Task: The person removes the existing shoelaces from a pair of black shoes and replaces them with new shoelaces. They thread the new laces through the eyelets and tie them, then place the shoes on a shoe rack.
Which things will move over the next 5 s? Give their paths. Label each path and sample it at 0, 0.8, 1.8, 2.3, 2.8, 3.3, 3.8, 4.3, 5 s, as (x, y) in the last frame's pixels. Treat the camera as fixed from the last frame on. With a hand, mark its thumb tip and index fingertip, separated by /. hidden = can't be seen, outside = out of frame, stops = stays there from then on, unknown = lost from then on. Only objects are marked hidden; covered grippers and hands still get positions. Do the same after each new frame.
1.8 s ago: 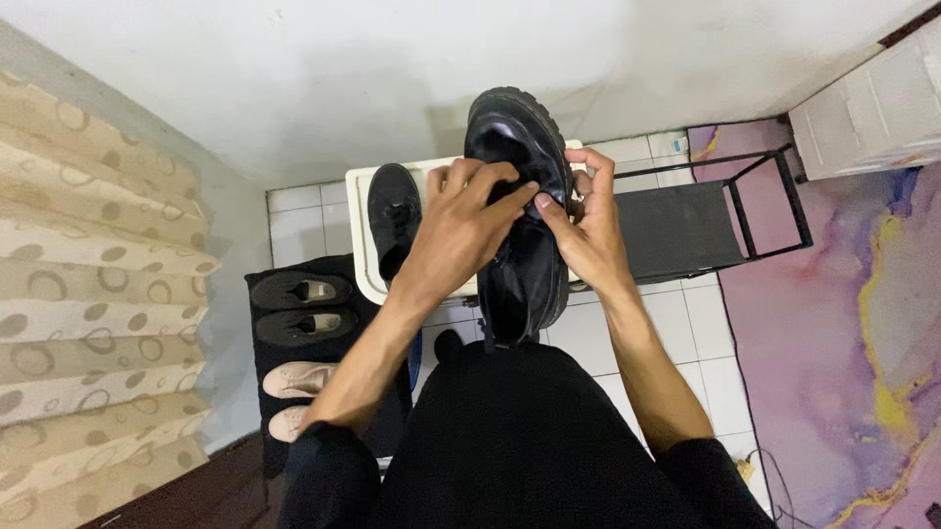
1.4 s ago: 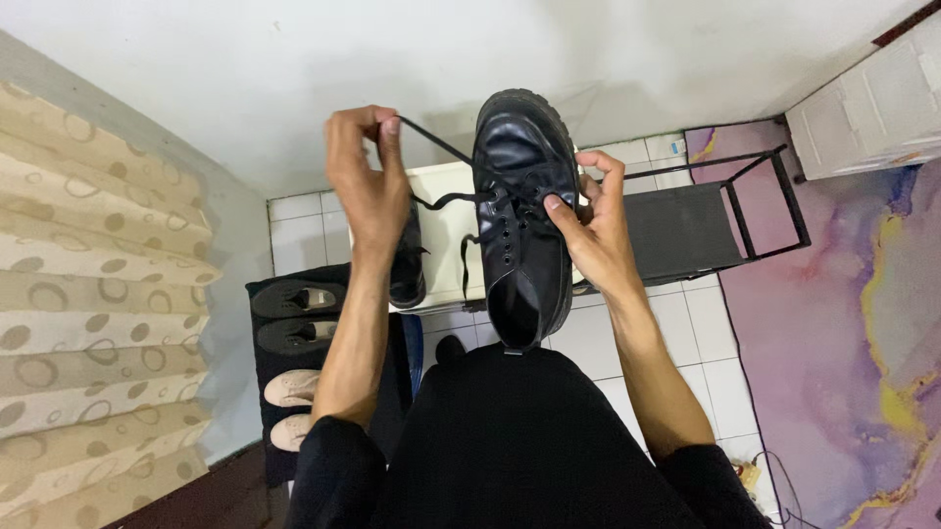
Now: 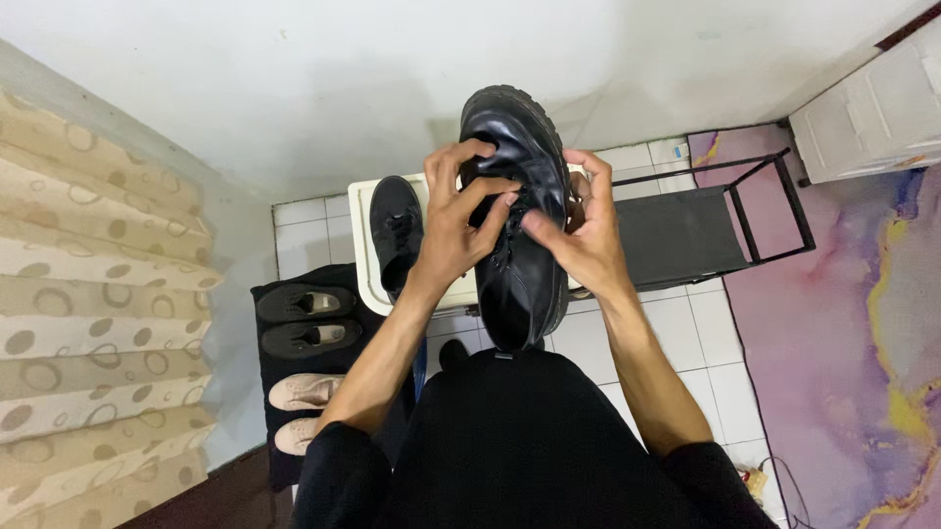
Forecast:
black leather shoe: (519, 217) (524, 222) (519, 227) (538, 194) (520, 212) (521, 221) stops
black shoelace: (515, 209) (520, 207) (473, 198) (523, 180) (515, 205) (519, 204) (520, 219) (521, 222) (543, 196)
left hand: (515, 197)/(516, 185) (527, 195)/(523, 183) (469, 172)/(470, 160) (496, 222)/(477, 190) (492, 206)/(471, 150) (500, 216)/(479, 157) (503, 229)/(492, 167) (504, 230)/(491, 168) (499, 221)/(486, 160)
right hand: (526, 217)/(567, 151) (521, 224)/(567, 152) (531, 215)/(564, 158) (563, 184)/(604, 142) (538, 197)/(567, 146) (543, 195)/(544, 186) (531, 226)/(529, 213) (531, 209)/(538, 205) (574, 166)/(581, 168)

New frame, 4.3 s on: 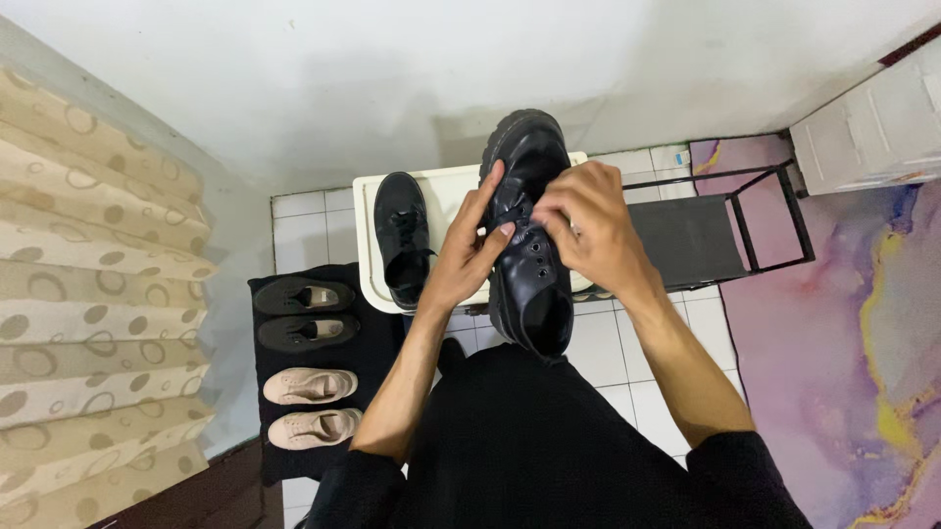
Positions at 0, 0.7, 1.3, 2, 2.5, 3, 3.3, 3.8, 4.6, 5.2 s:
black leather shoe: (528, 231) (526, 224) (526, 221) (513, 236) (519, 225) (536, 221) (526, 216) (534, 229) (516, 215) (489, 231)
black shoelace: (529, 220) (551, 194) (534, 199) (536, 195) (527, 201) (536, 202) (529, 207) (556, 185) (517, 182) (564, 138)
left hand: (510, 227)/(500, 165) (506, 219)/(496, 157) (502, 216)/(485, 153) (487, 227)/(479, 165) (489, 220)/(478, 165) (549, 300)/(510, 200) (521, 277)/(506, 203) (522, 277)/(523, 211) (511, 263)/(486, 179) (463, 273)/(458, 195)
right hand: (539, 207)/(547, 203) (583, 165)/(590, 168) (550, 187)/(557, 184) (563, 171)/(565, 171) (541, 238)/(543, 204) (528, 220)/(549, 198) (532, 219)/(538, 204) (578, 176)/(582, 173) (521, 190)/(524, 183) (589, 137)/(593, 99)

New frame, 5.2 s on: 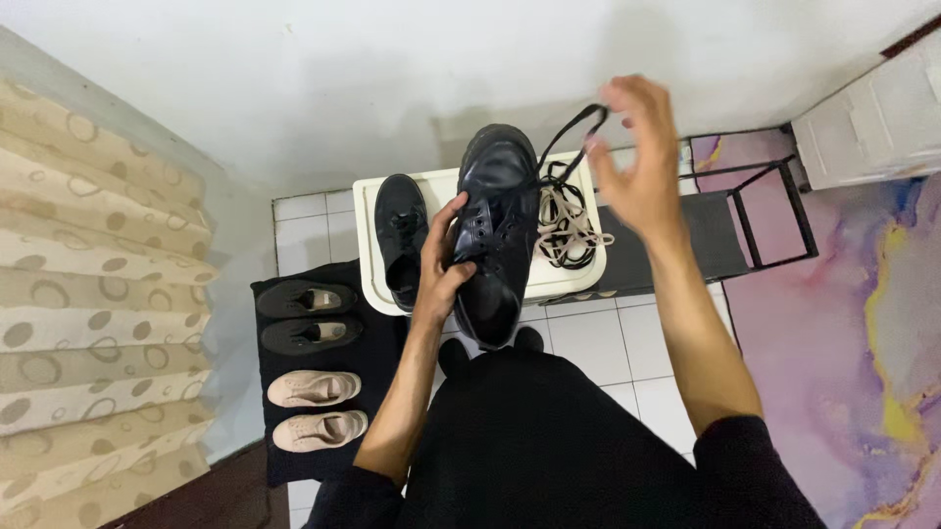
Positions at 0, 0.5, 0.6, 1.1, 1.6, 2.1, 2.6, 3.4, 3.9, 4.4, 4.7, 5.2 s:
black leather shoe: (496, 232) (504, 241) (511, 238) (497, 242) (493, 228) (490, 235) (487, 222) (486, 221) (488, 218) (488, 218) (476, 217) (476, 217)
black leather shoe: (401, 240) (401, 240) (401, 240) (401, 240) (401, 240) (401, 240) (401, 240) (401, 240) (409, 238) (427, 236) stops
black shoelace: (570, 140) (524, 203) (516, 201) (582, 176) (514, 198) (637, 108) (563, 210) (526, 203) stops
black shoelace: (404, 231) (404, 231) (404, 231) (404, 231) (404, 231) (404, 231) (404, 231) (404, 231) (410, 230) (431, 228) (437, 229) (412, 231)
left hand: (470, 274)/(464, 197) (487, 267)/(481, 191) (515, 266)/(488, 193) (499, 269)/(470, 201) (496, 255)/(464, 186) (491, 261)/(461, 201) (485, 240)/(452, 190) (478, 232)/(440, 191) (412, 267)/(393, 231) (430, 252)/(423, 228) (438, 254)/(433, 231) (438, 253)/(433, 231)
right hand: (595, 139)/(599, 100) (529, 199)/(533, 192) (525, 193)/(527, 189) (619, 94)/(616, 101) (515, 199)/(524, 194) (683, 77)/(677, 92) (572, 185)/(568, 191) (518, 241)/(519, 212) (521, 228)/(521, 207) (520, 229)/(523, 208) (471, 254)/(470, 233) (483, 210)/(482, 212)

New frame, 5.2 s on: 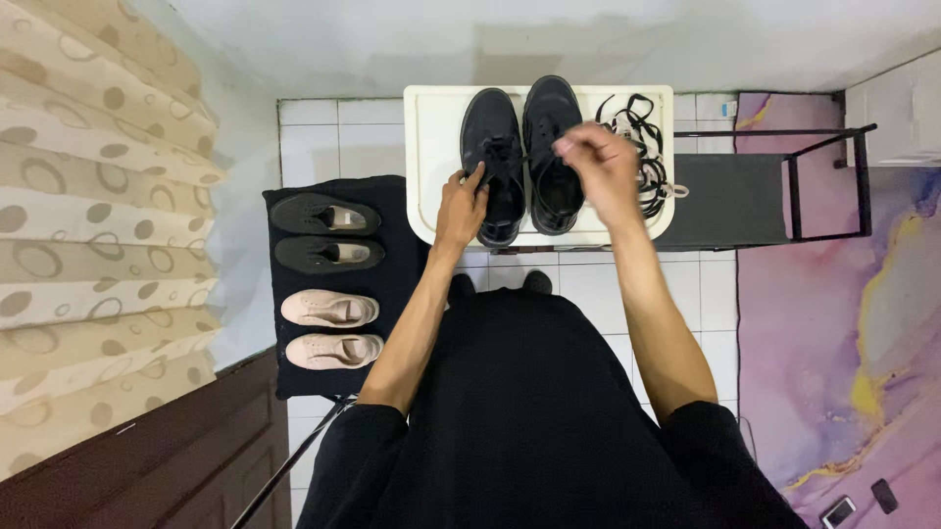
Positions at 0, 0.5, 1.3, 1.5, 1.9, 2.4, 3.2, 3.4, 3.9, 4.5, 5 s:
black leather shoe: (494, 165) (496, 149) (632, 117) (611, 125) (607, 117) (592, 134) (588, 123) (591, 132) (597, 122) (585, 123) (582, 124)
black shoelace: (503, 159) (547, 161) (633, 135) (631, 153) (633, 167) (601, 155) (606, 146) (609, 154) (621, 144) (618, 156) (601, 138)
left hand: (486, 187)/(483, 161) (473, 171)/(474, 137) (579, 199)/(562, 94) (585, 212)/(551, 101) (563, 210)/(558, 104) (549, 205)/(542, 103) (555, 211)/(532, 101) (555, 217)/(538, 107) (566, 208)/(547, 103) (553, 203)/(540, 99) (551, 201)/(537, 94)
right hand: (565, 144)/(562, 146) (610, 154)/(594, 165) (611, 157)/(617, 151) (627, 166)/(631, 162) (626, 205)/(660, 175) (670, 167)/(689, 151) (649, 185)/(656, 168) (612, 188)/(627, 183) (606, 199)/(610, 180) (618, 202)/(634, 157) (729, 102)/(759, 74)

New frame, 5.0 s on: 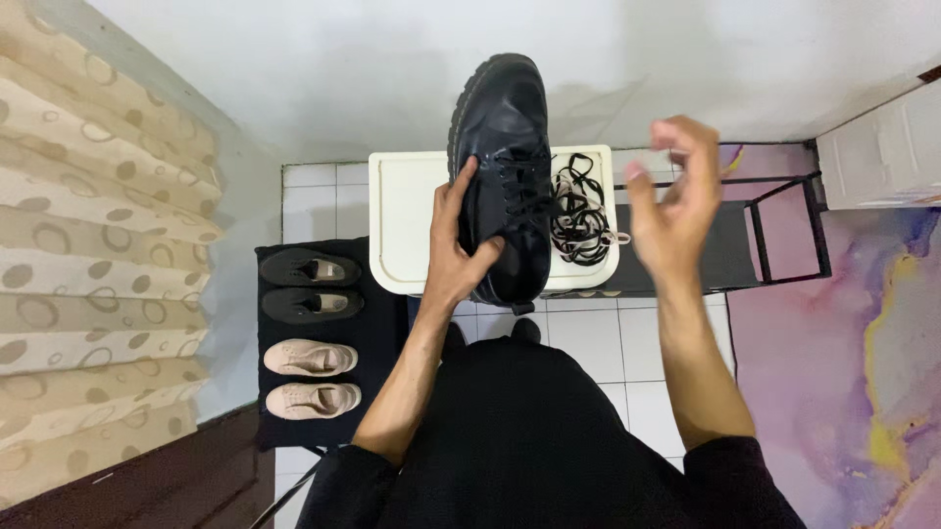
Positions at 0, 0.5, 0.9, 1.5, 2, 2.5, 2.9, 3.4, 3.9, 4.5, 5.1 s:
black leather shoe: (503, 181) (499, 181) (494, 161) (513, 174) (516, 173) (526, 188) (519, 185) (527, 193) stops
black shoelace: (520, 191) (546, 204) (518, 189) (530, 190) (534, 183) (545, 197) (529, 200) (530, 195) (532, 195) (532, 201) (530, 204)
left hand: (496, 246)/(475, 157) (495, 250)/(471, 158) (503, 224)/(468, 148) (500, 244)/(490, 158) (512, 245)/(492, 160) (502, 254)/(501, 169) (499, 252)/(492, 166) (503, 259)/(504, 170) stops
right hand: (625, 158)/(643, 135) (640, 182)/(636, 165) (510, 240)/(531, 232) (540, 187)/(546, 180) (546, 193)/(556, 175) (563, 174)/(586, 169) (543, 205)/(547, 198) (537, 218)/(539, 207) (537, 229)/(530, 222) (538, 228)/(534, 220) (534, 235)/(526, 226)

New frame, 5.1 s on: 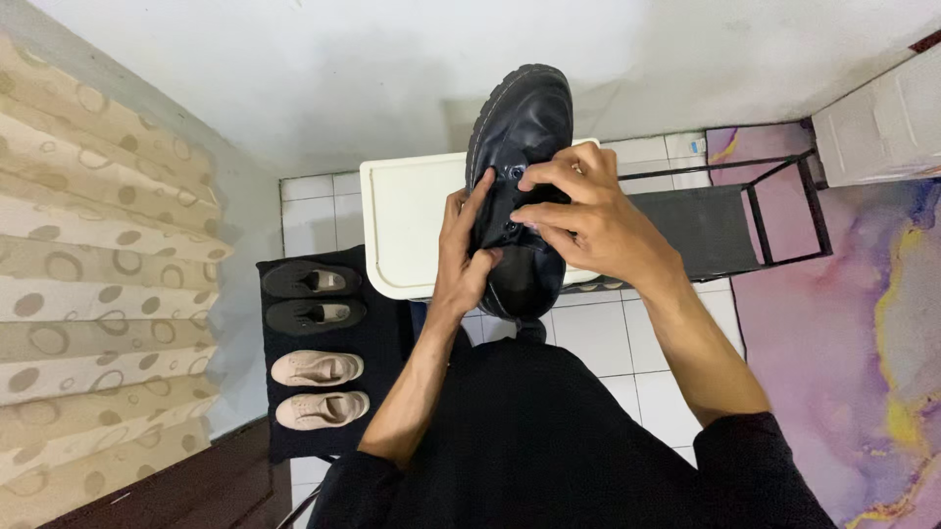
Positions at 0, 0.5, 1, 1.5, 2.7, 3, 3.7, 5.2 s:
black leather shoe: (519, 191) (521, 192) (519, 184) (533, 196) (519, 181) (520, 186) (491, 169) (482, 175)
black shoelace: (520, 203) (539, 192) (538, 199) (523, 198) (534, 181) (534, 191) (508, 204) (491, 186)
left hand: (500, 263)/(491, 172) (513, 258)/(496, 179) (512, 264)/(499, 179) (490, 218)/(496, 186) (522, 238)/(501, 179) (521, 239)/(504, 181) (493, 226)/(472, 171) (472, 230)/(458, 174)
right hand: (527, 233)/(518, 224) (525, 222)/(521, 218) (531, 219)/(538, 230) (523, 214)/(529, 204) (542, 191)/(540, 175) (544, 192)/(546, 185) (517, 246)/(527, 241) (516, 234)/(519, 219)

